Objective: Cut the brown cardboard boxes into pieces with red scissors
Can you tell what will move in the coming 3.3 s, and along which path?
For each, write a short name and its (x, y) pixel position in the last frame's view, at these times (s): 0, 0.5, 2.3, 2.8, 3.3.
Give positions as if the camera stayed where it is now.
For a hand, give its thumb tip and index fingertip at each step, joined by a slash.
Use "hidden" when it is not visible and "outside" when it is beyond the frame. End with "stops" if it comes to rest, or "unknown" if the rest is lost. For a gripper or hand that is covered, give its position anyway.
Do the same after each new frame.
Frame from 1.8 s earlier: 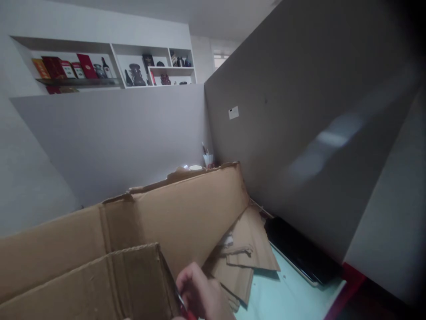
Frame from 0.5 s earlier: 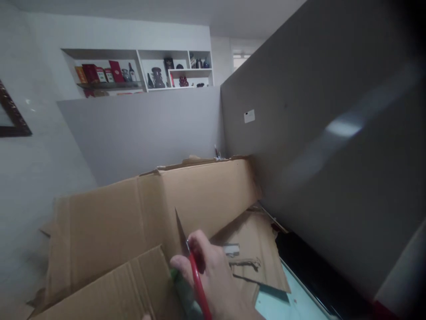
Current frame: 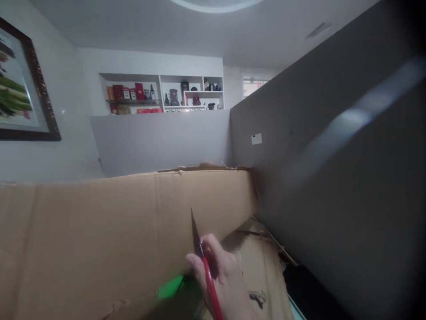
red scissors: (205, 265) (202, 280) (196, 318) outside outside
right hand: (190, 254)/(203, 265) (188, 268)/(202, 278) outside outside outside

